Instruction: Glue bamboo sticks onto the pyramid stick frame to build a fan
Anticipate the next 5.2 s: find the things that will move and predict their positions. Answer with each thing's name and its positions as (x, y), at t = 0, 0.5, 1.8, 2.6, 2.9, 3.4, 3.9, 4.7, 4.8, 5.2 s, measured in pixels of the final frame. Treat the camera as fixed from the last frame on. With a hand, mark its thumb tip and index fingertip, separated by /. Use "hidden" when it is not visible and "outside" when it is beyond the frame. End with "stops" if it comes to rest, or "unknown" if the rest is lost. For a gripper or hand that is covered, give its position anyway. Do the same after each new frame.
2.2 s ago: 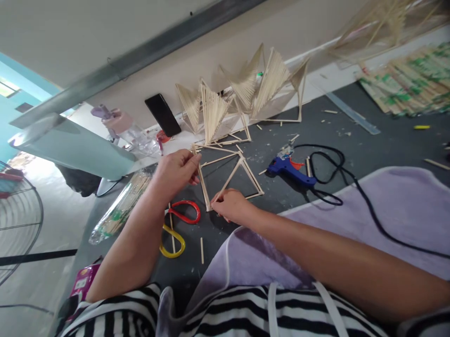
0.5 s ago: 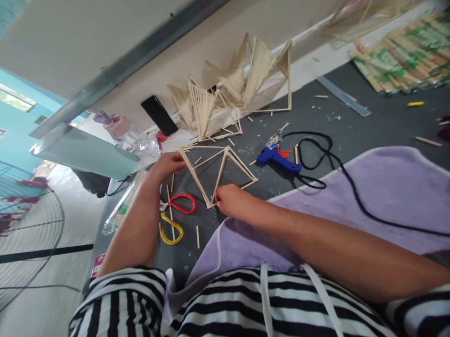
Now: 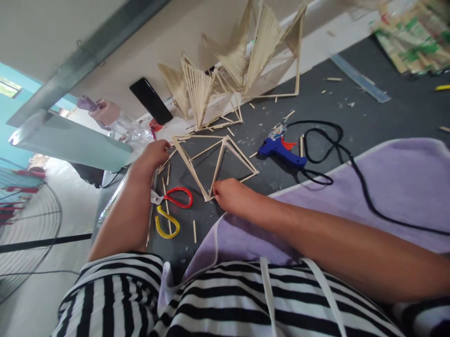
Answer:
long bamboo stick: hidden hidden hidden hidden (133, 226) (69, 212) (119, 145) (253, 49) (250, 51) (250, 51)
left hand: (177, 157)/(175, 155) (206, 201)/(209, 195) (211, 198)/(210, 196) (144, 214)/(137, 219) (149, 221)/(139, 230) (70, 225)/(74, 234) (166, 195)/(166, 187) (150, 144)/(150, 143) (155, 140)/(154, 135) (176, 131)/(177, 131)
right hand: (218, 197)/(215, 198) (219, 195)/(216, 196) (218, 193)/(215, 193) (221, 195)/(221, 198) (220, 194)/(219, 196) (221, 198)/(219, 197) (208, 232)/(220, 226) (252, 131)/(250, 129) (251, 128)/(250, 127) (250, 132)/(248, 129)

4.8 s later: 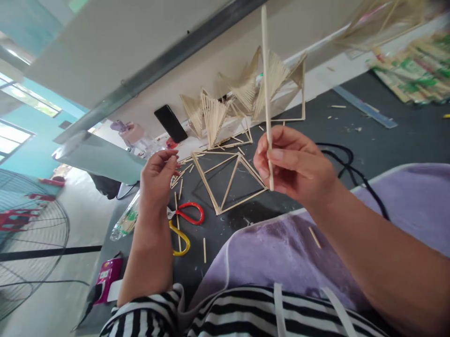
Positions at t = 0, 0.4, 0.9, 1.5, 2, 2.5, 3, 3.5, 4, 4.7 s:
long bamboo stick: (268, 97) (267, 97) (268, 87) (291, 80) (298, 80) (260, 99) (160, 181) (166, 156) (189, 164) (214, 136)
left hand: (177, 157)/(176, 153) (195, 150)/(196, 150) (213, 163)/(219, 152) (204, 232)/(213, 233) (116, 223)/(117, 223) unknown
right hand: (268, 153)/(266, 152) (267, 157)/(265, 154) (275, 155)/(269, 154) (298, 152)/(282, 153) (295, 141)/(285, 141) (265, 166)/(260, 165) (228, 215)/(242, 218) (289, 175)/(288, 156) (249, 204)/(247, 205) (211, 110)/(216, 127)

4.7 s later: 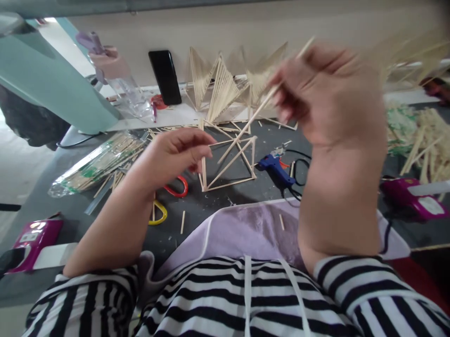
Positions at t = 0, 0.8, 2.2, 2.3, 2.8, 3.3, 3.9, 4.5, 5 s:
long bamboo stick: (266, 100) (228, 147) (218, 152) (220, 149) (216, 148) (213, 147) (210, 150) (205, 153) (207, 152)
left hand: (212, 152)/(214, 147) (197, 158)/(199, 159) (202, 161)/(202, 166) (202, 161)/(202, 165) (207, 159)/(205, 165) (206, 163)/(206, 167) (207, 162)/(210, 164) (212, 165)/(211, 169) (212, 166)/(211, 169)
right hand: (284, 68)/(273, 91) (234, 127)/(234, 130) (219, 122)/(226, 128) (220, 117)/(228, 124) (210, 118)/(219, 122) (207, 122)/(217, 126) (210, 124)/(213, 125) (200, 125)/(206, 118) (207, 124)/(206, 120)

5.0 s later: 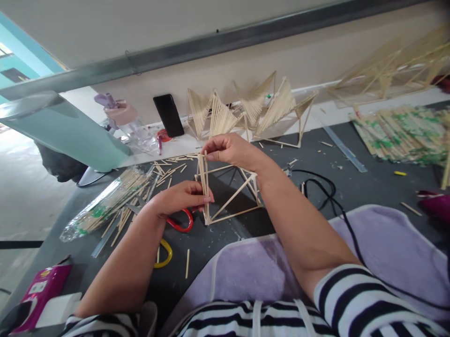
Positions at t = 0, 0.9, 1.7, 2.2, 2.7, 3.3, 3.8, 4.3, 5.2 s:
long bamboo stick: (207, 186) (208, 182) (211, 174) (210, 175) (209, 176) (210, 174) (212, 172) (213, 171) (227, 138)
left hand: (213, 200)/(213, 202) (215, 196)/(215, 196) (215, 204)/(216, 202) (215, 207)/(214, 207) (214, 207)/(213, 207) (213, 210)/(215, 206) (211, 210)/(217, 204) (209, 211)/(216, 204) (197, 188)/(201, 170)
right hand: (204, 159)/(203, 155) (205, 156)/(200, 152) (208, 152)/(205, 147) (207, 152)/(206, 149) (206, 152)/(204, 148) (208, 154)/(207, 147) (211, 151)/(209, 145) (212, 150)/(213, 147) (233, 114)/(236, 122)

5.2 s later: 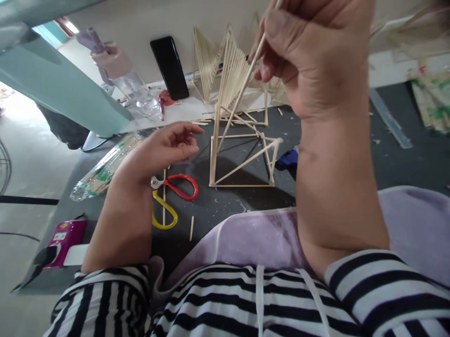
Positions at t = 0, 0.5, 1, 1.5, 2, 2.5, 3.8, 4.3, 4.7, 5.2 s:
long bamboo stick: (246, 77) hidden (194, 133) (236, 130) (230, 138) (230, 137) (229, 138) (222, 141) stops

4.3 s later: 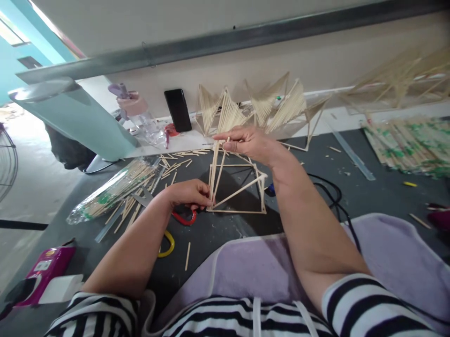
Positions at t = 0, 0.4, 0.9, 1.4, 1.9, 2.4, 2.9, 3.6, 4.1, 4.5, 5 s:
right hand: (220, 147)/(213, 142) (218, 149)/(211, 142) (219, 146)/(215, 142) (220, 145)/(214, 141) (215, 149)/(212, 147) (216, 150)/(215, 149) (219, 148)/(218, 146) (225, 146)/(231, 145) (225, 147)/(234, 150) (221, 148)/(232, 148) (219, 145)/(229, 147)

